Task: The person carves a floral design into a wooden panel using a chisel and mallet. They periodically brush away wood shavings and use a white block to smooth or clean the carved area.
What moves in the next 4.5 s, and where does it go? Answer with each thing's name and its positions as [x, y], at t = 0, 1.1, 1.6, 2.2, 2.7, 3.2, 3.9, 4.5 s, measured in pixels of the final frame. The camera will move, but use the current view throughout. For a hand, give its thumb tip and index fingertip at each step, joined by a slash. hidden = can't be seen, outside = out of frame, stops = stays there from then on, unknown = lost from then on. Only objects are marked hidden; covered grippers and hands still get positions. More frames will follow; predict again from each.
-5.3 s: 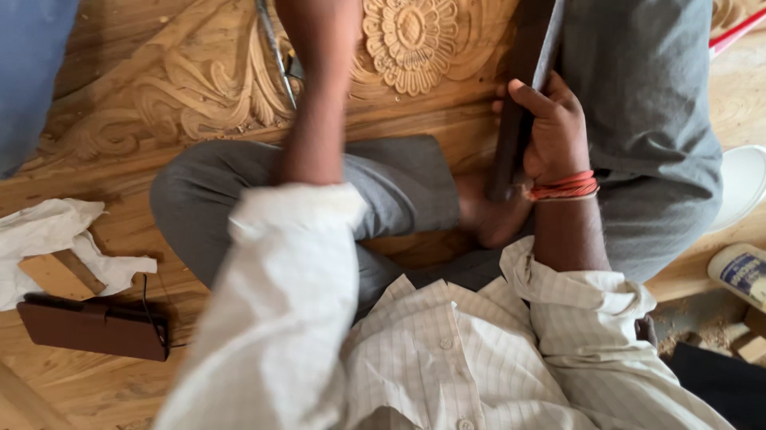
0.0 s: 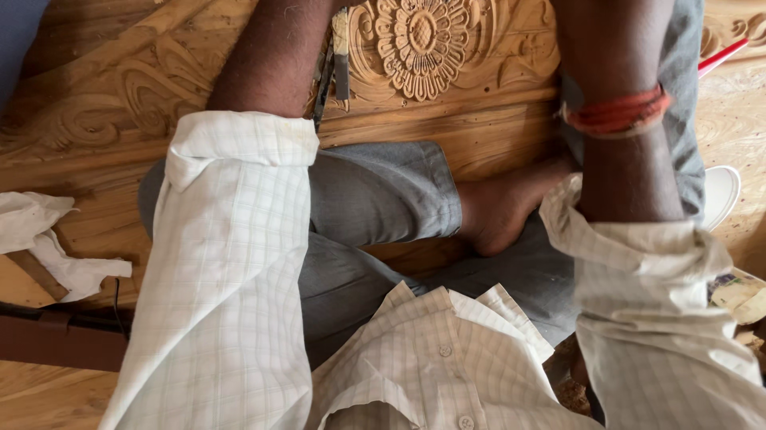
dark wooden mallet block: hidden hidden hidden [537, 40] [553, 98] [550, 100] [549, 96] outside

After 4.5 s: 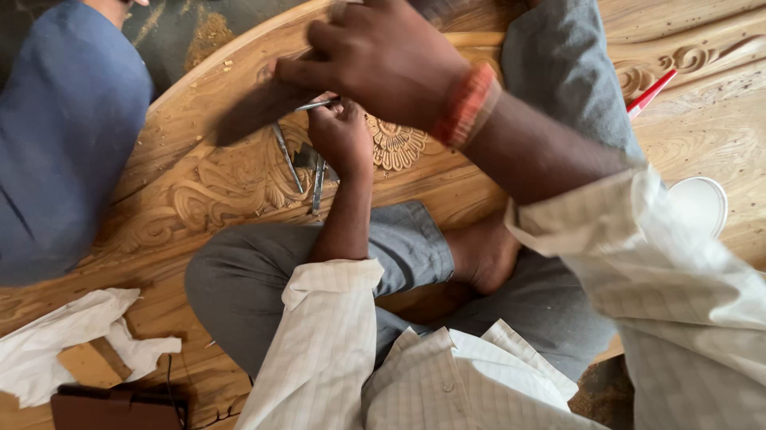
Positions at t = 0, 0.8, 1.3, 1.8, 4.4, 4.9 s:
dark wooden mallet block: [323, 66] [320, 52] [385, 55] [447, 58] hidden hidden
thin steel chisel: [326, 103] [332, 82] [345, 79] [336, 57] [368, 68] [363, 61]
left hand: [350, 91]/[340, 97] [356, 74]/[341, 83] [355, 70]/[343, 72] [333, 58]/[332, 52] [365, 51]/[363, 52] [350, 60]/[353, 56]
right hand: [320, 79]/[286, 56] [318, 53]/[286, 32] unknown

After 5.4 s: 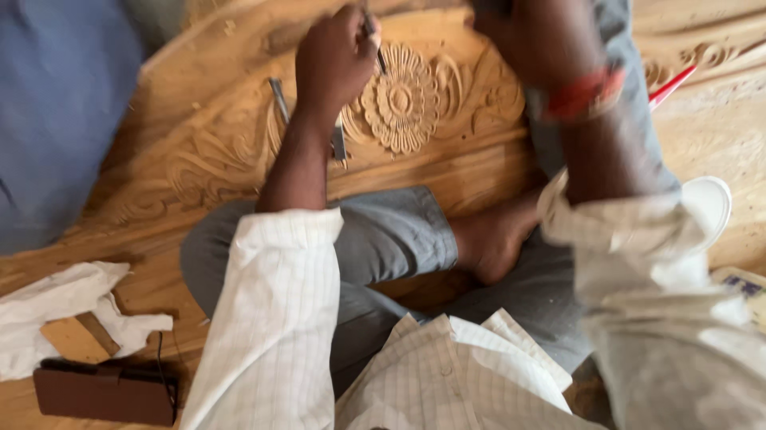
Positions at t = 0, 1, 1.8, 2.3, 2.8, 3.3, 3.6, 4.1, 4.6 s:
dark wooden mallet block: hidden [524, 211] [519, 207] [518, 204] [520, 203] [516, 198] [517, 201] [514, 206] [541, 248]
thin steel chisel: [373, 38] [300, 122] [287, 123] [284, 154] stops
steel carving gouge: [281, 105] hidden hidden [285, 138] [273, 142] [283, 139] [286, 138] [289, 138] [295, 135]
left hand: [365, 33]/[366, 26] [315, 141]/[322, 144] [310, 152]/[288, 155] [291, 155]/[280, 154] [281, 132]/[276, 138] [286, 132]/[288, 140] [286, 133]/[292, 142] [293, 135]/[297, 141] [301, 134]/[306, 137]

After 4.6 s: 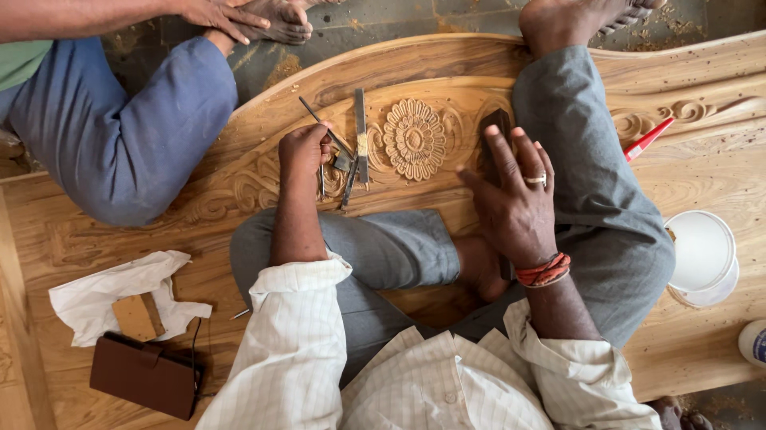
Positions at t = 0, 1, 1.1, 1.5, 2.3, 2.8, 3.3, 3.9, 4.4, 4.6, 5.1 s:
dark wooden mallet block: [497, 179] [495, 182] [496, 177] [493, 167] [493, 169] [491, 169] [492, 169] [492, 170] [492, 173] [491, 171] [418, 45]
steel carving gouge: [323, 127] [355, 110] [360, 109] [363, 106] [363, 100] [355, 80] [363, 102] [363, 105] stops
left hand: [327, 123]/[331, 128] [362, 107]/[359, 106] [366, 105]/[364, 103] [367, 100]/[367, 94] [369, 96]/[363, 94] [363, 78]/[356, 72] [367, 98]/[360, 96] stops
right hand: [478, 191]/[465, 168] [481, 188]/[518, 151] [481, 181]/[519, 146] [482, 171]/[486, 158] [480, 171]/[488, 158] [480, 171]/[490, 162] [479, 170]/[492, 161] [480, 171]/[492, 161] [479, 172]/[503, 155] [481, 170]/[499, 153] [451, 83]/[439, 12]

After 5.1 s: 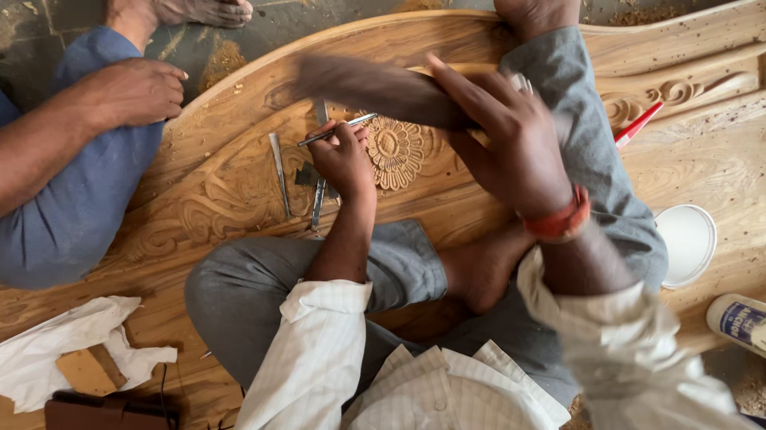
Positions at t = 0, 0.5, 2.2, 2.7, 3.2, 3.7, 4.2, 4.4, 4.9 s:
dark wooden mallet block: [413, 98] [314, 67] [340, 18] [357, 18] [369, 18] [450, 34] [507, 185] [509, 194] [504, 197]
steel carving gouge: [336, 129] [336, 125] [351, 76] [354, 66] [352, 62] [350, 50] [337, 93] [335, 124] [335, 125]
left hand: [341, 122]/[334, 121] [349, 107]/[337, 114] [351, 72]/[345, 66] [357, 61]/[350, 57] [360, 63]/[354, 57] [357, 53]/[350, 37] [343, 91]/[333, 88] [344, 120]/[336, 119] [345, 121]/[318, 107]
right hand: [453, 139]/[442, 66] [311, 88]/[285, 78] [389, 17]/outside unknown

